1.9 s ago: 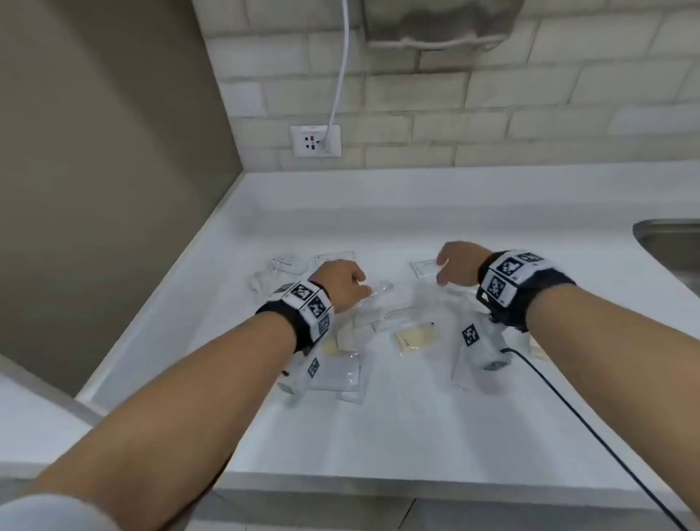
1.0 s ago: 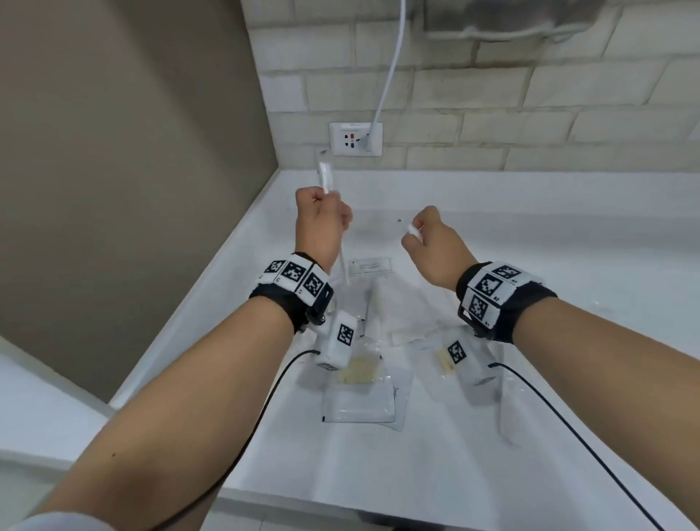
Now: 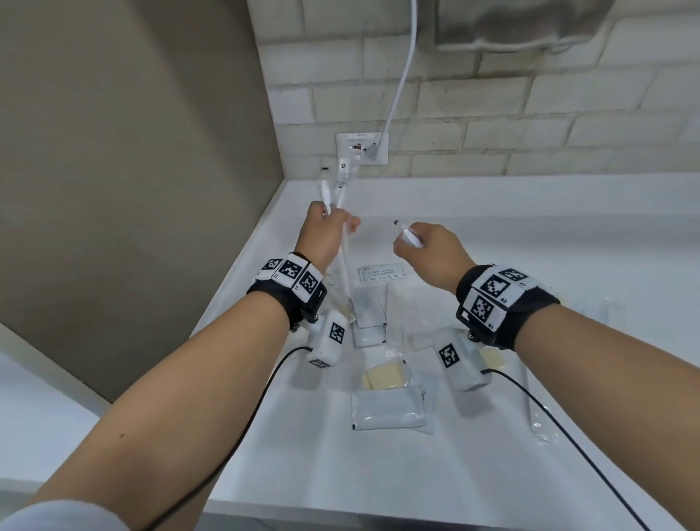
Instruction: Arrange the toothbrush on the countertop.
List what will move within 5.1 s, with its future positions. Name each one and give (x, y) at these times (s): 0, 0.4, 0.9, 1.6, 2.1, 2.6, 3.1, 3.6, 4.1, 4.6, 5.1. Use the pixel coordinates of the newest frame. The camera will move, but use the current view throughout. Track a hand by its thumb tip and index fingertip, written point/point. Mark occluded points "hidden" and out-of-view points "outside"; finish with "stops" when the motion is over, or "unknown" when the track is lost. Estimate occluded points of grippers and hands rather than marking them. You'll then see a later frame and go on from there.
bunch of wrapped white toothbrushes: (339, 224) (456, 237) (503, 253) (491, 249) (471, 260) (466, 259) (436, 267) (351, 223) (354, 230) (350, 236) (343, 240)
pair of wrapped white toothbrushes: (410, 235) (571, 270) (608, 311) (542, 300) (521, 294) (516, 299) (509, 230) (399, 201) (379, 221) (383, 225) (385, 233)
left hand: (346, 214)/(342, 211) (460, 232)/(456, 229) (512, 251)/(502, 247) (498, 241)/(490, 239) (479, 254)/(468, 252) (474, 253)/(463, 252) (443, 253)/(433, 255) (360, 206)/(354, 219) (368, 215)/(348, 231) (355, 211)/(340, 226) (330, 223)/(323, 224)
right hand: (398, 243)/(407, 254) (549, 283)/(564, 290) (593, 342)/(609, 337) (539, 329)/(542, 320) (517, 337)/(522, 312) (515, 320)/(533, 319) (481, 232)/(507, 221) (385, 209)/(394, 208) (377, 224)/(381, 227) (383, 196)/(385, 213) (385, 219)/(396, 221)

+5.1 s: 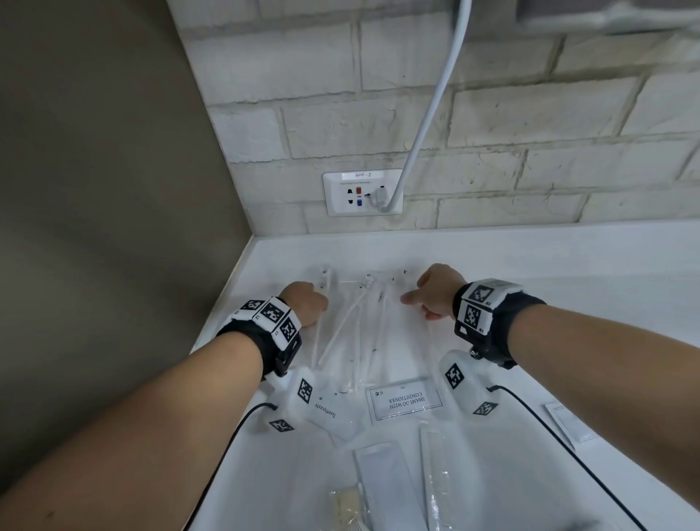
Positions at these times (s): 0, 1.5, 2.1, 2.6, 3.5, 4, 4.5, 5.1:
bunch of wrapped white toothbrushes: (339, 323) (317, 333) (306, 331) (307, 330) (323, 330) (323, 318) (322, 316) (317, 307)
pair of wrapped white toothbrushes: (402, 320) (360, 347) (346, 344) (345, 335) (377, 335) (391, 328) (388, 323) (406, 318)
left hand: (319, 302)/(310, 298) (307, 338)/(312, 312) (294, 336)/(295, 308) (287, 336)/(296, 309) (327, 319)/(334, 299) (365, 359)/(366, 321) (360, 348)/(362, 315) (391, 341)/(378, 319)
right hand: (401, 298)/(417, 296) (341, 320)/(333, 320) (326, 321)/(327, 312) (320, 352)/(322, 317) (368, 332)/(370, 315) (391, 368)/(385, 329) (378, 359)/(371, 322) (435, 347)/(427, 313)

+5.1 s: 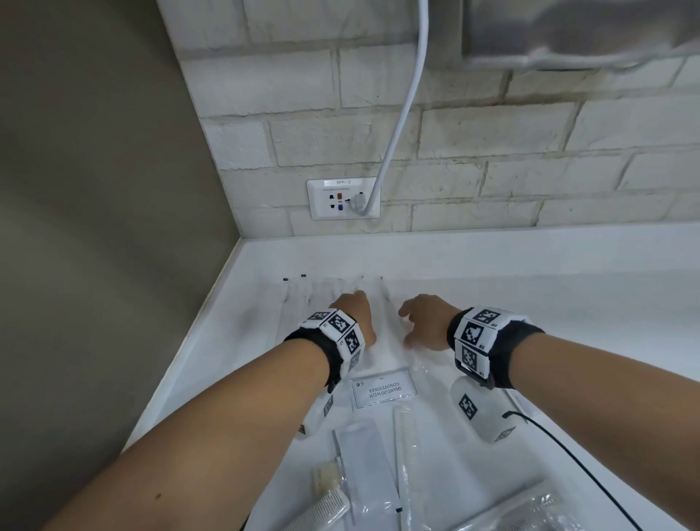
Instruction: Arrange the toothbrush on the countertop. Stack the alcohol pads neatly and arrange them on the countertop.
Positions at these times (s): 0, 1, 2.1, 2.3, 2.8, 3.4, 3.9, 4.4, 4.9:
pair of wrapped white toothbrushes: (383, 312) (371, 317) stops
stack of white pad packets: (318, 396) (318, 396) (318, 396) (318, 396) (318, 396) (318, 396) (327, 435) (343, 431) (360, 446)
white printed pad packet: (384, 388) (384, 388) (384, 388) (384, 388) (384, 388) (384, 388) (395, 403) (400, 395) (400, 387)
left hand: (369, 333)/(358, 314) (368, 343)/(360, 316) (371, 342)/(359, 317) (370, 342)/(359, 317) (370, 345)/(365, 313) (343, 339)/(338, 329) (320, 456)/(320, 432) (339, 446)/(348, 419) (365, 470)/(364, 445)
right hand: (408, 337)/(403, 308) (402, 342)/(384, 312) (382, 351)/(386, 320) (381, 345)/(384, 318) (385, 345)/(384, 312) (383, 357)/(385, 358) (413, 440)/(395, 408) (421, 446)/(421, 412) (428, 415)/(420, 404)

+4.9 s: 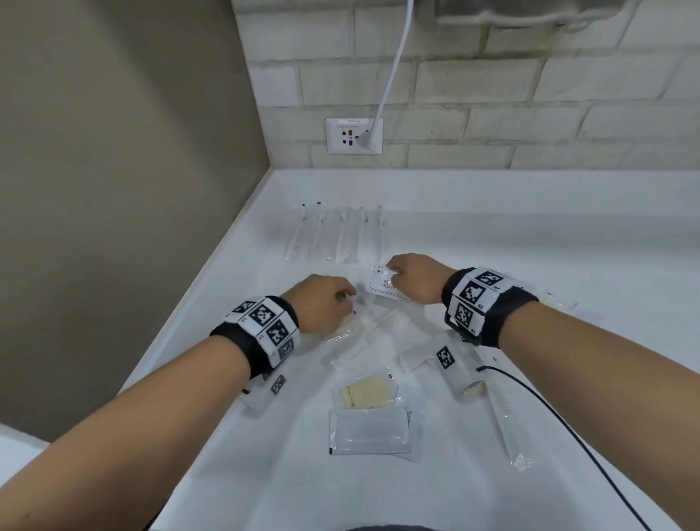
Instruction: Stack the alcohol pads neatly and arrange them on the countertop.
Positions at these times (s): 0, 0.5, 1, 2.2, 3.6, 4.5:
stack of white pad packets: (350, 301) (344, 301) (344, 288) (340, 248) (442, 269) (392, 288)
white printed pad packet: (386, 282) (375, 275) (380, 265) (357, 249) (431, 268) (383, 286)
white printed pad packet: hidden hidden hidden hidden (479, 289) (446, 248)
left hand: (350, 301)/(352, 295) (331, 282)/(335, 279) (339, 274)/(333, 271) (317, 246)/(328, 232) (430, 269)/(431, 253) (383, 285)/(384, 269)
right hand: (396, 273)/(393, 274) (383, 266)/(377, 266) (382, 258)/(380, 257) (353, 247)/(372, 231) (509, 293)/(499, 280) (464, 246)/(457, 236)

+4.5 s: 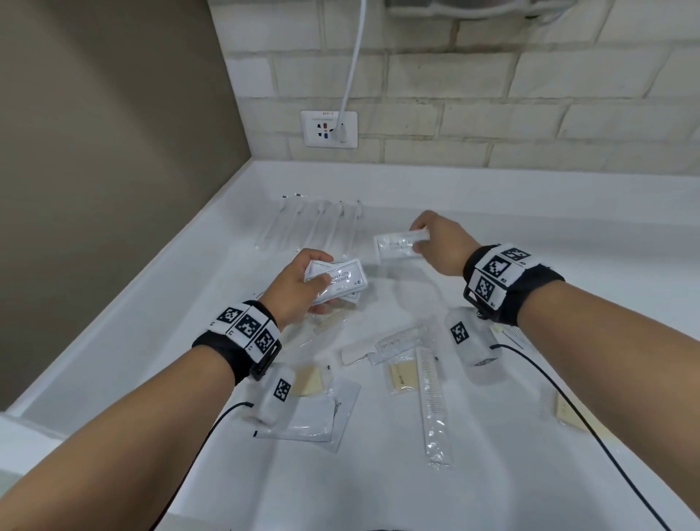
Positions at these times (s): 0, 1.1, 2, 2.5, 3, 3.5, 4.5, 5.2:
stack of white pad packets: (337, 280) (269, 315) (341, 305) (411, 256) (416, 265) (414, 272) (414, 270) (423, 209)
white printed pad packet: (400, 244) (268, 315) hidden hidden hidden hidden hidden hidden
plain white pad packet: (297, 419) (289, 417) (344, 301) hidden hidden hidden hidden hidden
left hand: (329, 277)/(333, 261) (260, 307)/(260, 296) (323, 276)/(331, 282) (407, 256)/(397, 233) (408, 276)/(402, 255) (403, 285)/(402, 273) (404, 285)/(400, 271) (413, 210)/(401, 203)
right hand: (417, 243)/(413, 233) (311, 455)/(309, 410) (360, 297)/(378, 296) (416, 284)/(420, 243) (432, 286)/(432, 261) (423, 286)/(426, 273) (425, 277)/(433, 276) (438, 208)/(446, 201)

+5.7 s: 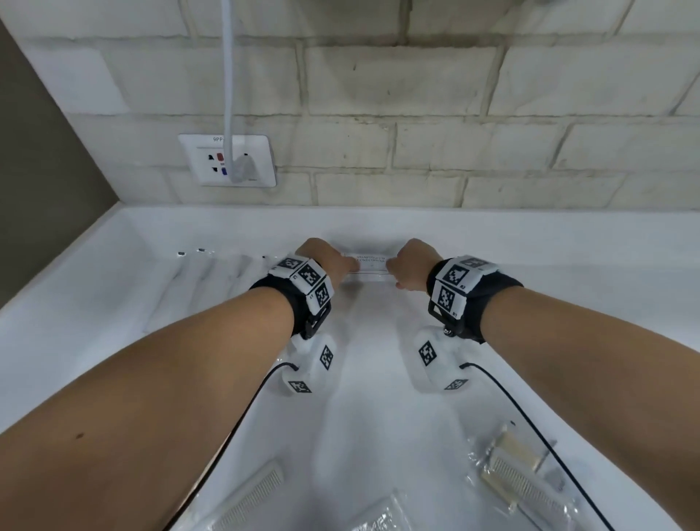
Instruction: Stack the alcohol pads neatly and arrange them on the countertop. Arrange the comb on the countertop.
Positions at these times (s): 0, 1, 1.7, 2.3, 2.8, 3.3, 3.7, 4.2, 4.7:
wrapped white comb: (243, 500) (243, 500) (243, 500) (243, 500) (243, 500) (254, 485) (264, 472) outside (264, 491)
wrapped white comb: outside outside outside outside outside (336, 528) (330, 524) outside (306, 453)
left hand: (362, 261)/(349, 275) (356, 277)/(344, 268) (352, 279)/(342, 266) (354, 280)/(344, 268) (355, 280)/(328, 252) (258, 511)/(252, 486) (249, 527)/(245, 500) outside outside/(262, 512)
right hand: (389, 265)/(390, 277) (386, 282)/(395, 274) (386, 281)/(395, 270) (386, 283)/(395, 272) (383, 289)/(401, 262) outside/(343, 515) outside outside outside/(332, 477)

